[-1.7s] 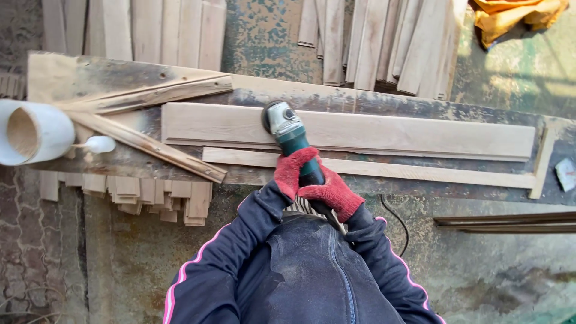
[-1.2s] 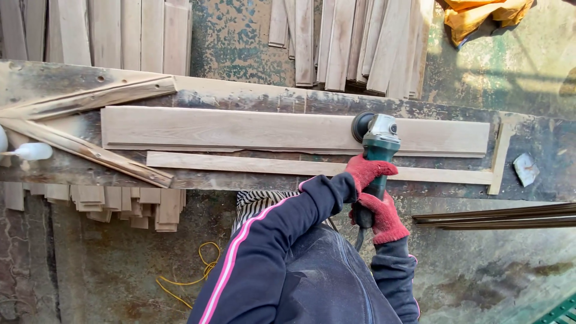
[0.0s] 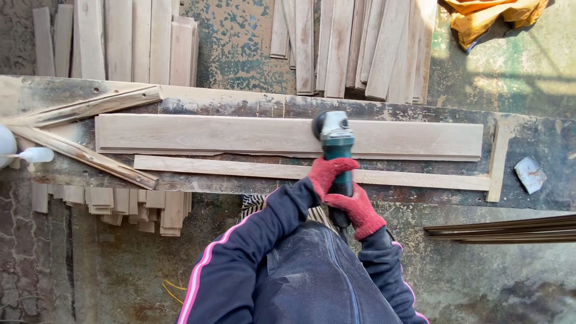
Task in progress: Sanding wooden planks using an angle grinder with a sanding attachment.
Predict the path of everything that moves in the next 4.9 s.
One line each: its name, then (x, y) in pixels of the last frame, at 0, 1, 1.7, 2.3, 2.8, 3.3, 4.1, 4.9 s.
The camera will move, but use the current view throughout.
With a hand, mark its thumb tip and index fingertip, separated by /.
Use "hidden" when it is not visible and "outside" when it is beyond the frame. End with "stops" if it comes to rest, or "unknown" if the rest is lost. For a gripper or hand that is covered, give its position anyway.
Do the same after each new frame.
teal angle grinder with sanding disc: (337, 153) (323, 148) (240, 150) (335, 155) (248, 142) (222, 143) (387, 165) (287, 155)
left hand: (353, 163)/(346, 160) (337, 156)/(327, 151) (262, 156)/(256, 156) (352, 166)/(341, 159) (267, 147)/(265, 147) (243, 148)/(243, 150) (405, 183)/(385, 168) (302, 167)/(295, 158)
right hand: (326, 199)/(336, 190) (308, 193)/(318, 186) (237, 199)/(249, 181) (320, 199)/(328, 196) (242, 188)/(254, 177) (217, 195)/(230, 176) (365, 210)/(372, 203) (269, 203)/(281, 191)

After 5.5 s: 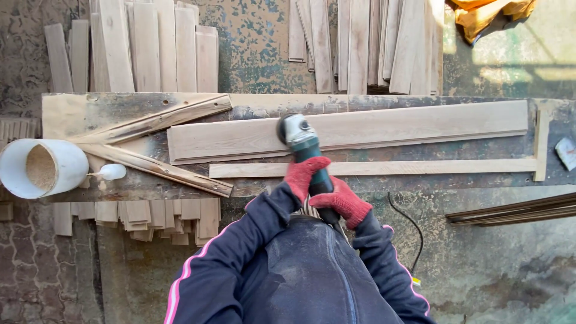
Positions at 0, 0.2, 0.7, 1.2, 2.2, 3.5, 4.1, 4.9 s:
teal angle grinder with sanding disc: (307, 153) (356, 162) (303, 156) (294, 150) (523, 317) (526, 301) (536, 264) (535, 257)
long wide pale wooden plank: (347, 131) (347, 131) (347, 131) (347, 131) (360, 129) outside (352, 134) (333, 134)
left hand: (325, 164)/(313, 156) (375, 178)/(361, 165) (320, 163)/(311, 157) (312, 159)/(303, 156) (355, 153)/(356, 98) outside (328, 138)/(328, 135) (335, 137)/(315, 106)
right hand: (307, 205)/(313, 188) (340, 212)/(347, 199) (301, 205)/(307, 188) (294, 203)/(300, 183) (491, 320)/(491, 292) (499, 307)/(494, 278) (515, 278)/(504, 248) (514, 270)/(501, 243)

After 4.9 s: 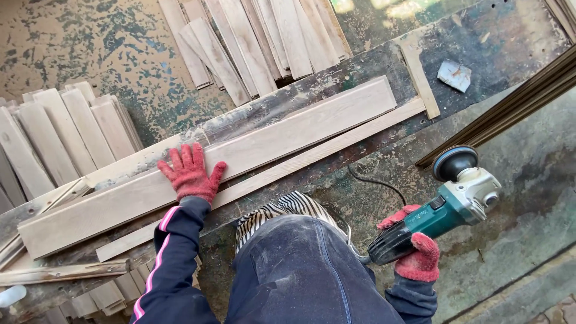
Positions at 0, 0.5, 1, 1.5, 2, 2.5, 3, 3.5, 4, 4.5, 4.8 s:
teal angle grinder with sanding disc: (438, 215) (428, 199) (332, 178) (226, 227) (215, 244) (204, 208) (205, 195) (206, 191) (186, 197) (165, 205) (150, 212)
long wide pale wooden plank: (223, 162) (244, 149) (230, 149) (217, 157) (230, 151) (211, 160) stops
left hand: (224, 165)/(193, 144) (256, 151)/(230, 127) (176, 187)/(178, 196) (151, 194)/(124, 180) (159, 186)/(127, 167) (211, 219)/(210, 196) (217, 196)/(221, 186) (215, 194)/(222, 182) (197, 197)/(204, 186) (174, 205)/(183, 195) (158, 210)/(168, 200)
right hand: (417, 239)/(409, 209) (408, 226)/(399, 197) (326, 212)/(316, 182) (222, 259)/(221, 227) (211, 276)/(211, 243) (213, 255)/(221, 230) (209, 242)/(220, 222) (207, 240)/(219, 221) (187, 248)/(197, 226) (170, 254)/(181, 231) (157, 260)/(169, 238)

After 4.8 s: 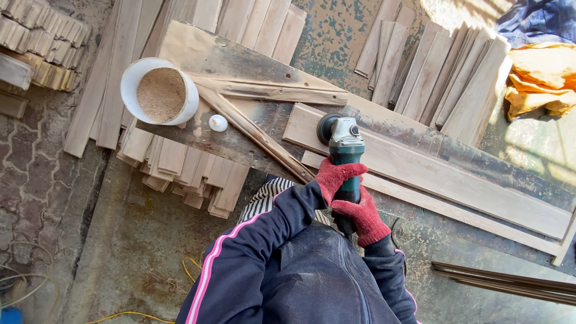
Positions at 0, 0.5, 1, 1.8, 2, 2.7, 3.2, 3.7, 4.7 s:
teal angle grinder with sanding disc: (346, 159) (319, 148) (364, 164) (411, 174) (379, 160) (339, 152) (351, 153) (345, 147) (318, 150)
left hand: (362, 167)/(351, 160) (336, 152)/(327, 147) (377, 178)/(364, 171) (422, 191)/(408, 179) (390, 173)/(379, 167) (354, 166)/(345, 157) (364, 170)/(355, 159) (359, 158)/(350, 150) (336, 158)/(327, 149)
right hand: (328, 206)/(341, 193) (306, 195)/(318, 181) (352, 207)/(361, 194) (391, 213)/(401, 201) (365, 200)/(374, 189) (329, 194)/(339, 182) (335, 197)/(346, 184) (333, 189)/(344, 178) (311, 200)/(322, 186)

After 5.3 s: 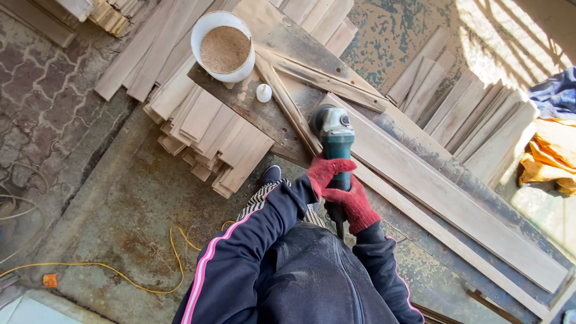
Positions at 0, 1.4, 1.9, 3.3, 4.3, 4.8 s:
teal angle grinder with sanding disc: (337, 150) (395, 177) (351, 135) (353, 139) (370, 157) (367, 156)
left hand: (351, 163)/(343, 155) (406, 199)/(395, 186) (363, 149)/(355, 143) (364, 154)/(355, 147) (380, 172)/(371, 164) (378, 172)/(368, 163)
right hand: (322, 193)/(333, 182) (360, 211)/(371, 206) (334, 174)/(344, 167) (336, 180)/(346, 173) (343, 196)/(354, 187) (337, 194)/(349, 187)

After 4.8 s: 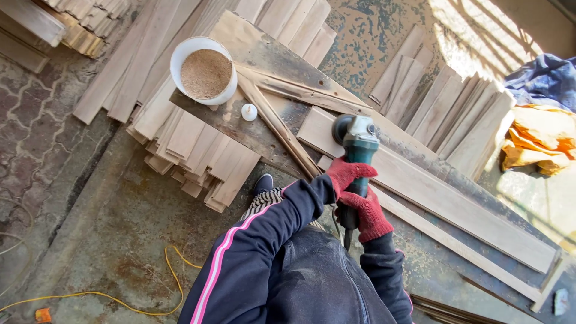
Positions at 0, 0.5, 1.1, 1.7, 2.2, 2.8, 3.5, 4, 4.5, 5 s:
teal angle grinder with sanding disc: (359, 157) (354, 159) (393, 187) (335, 148) (398, 199) (337, 165) (377, 193) (374, 196) (336, 173) (406, 205)
left hand: (371, 172)/(361, 162) (367, 174)/(357, 168) (400, 206)/(389, 193) (349, 160)/(338, 154) (408, 218)/(397, 207) (352, 179)/(343, 170) (390, 206)/(380, 199) (385, 210)/(375, 199) (349, 184)/(336, 176) (409, 221)/(399, 208)
right hand: (332, 199)/(344, 190) (336, 201)/(347, 192) (359, 219)/(369, 215) (323, 192)/(334, 182) (373, 234)/(376, 226) (321, 211)/(332, 195) (349, 229)/(361, 218) (351, 232)/(362, 223) (324, 216)/(335, 199) (376, 235)/(385, 230)

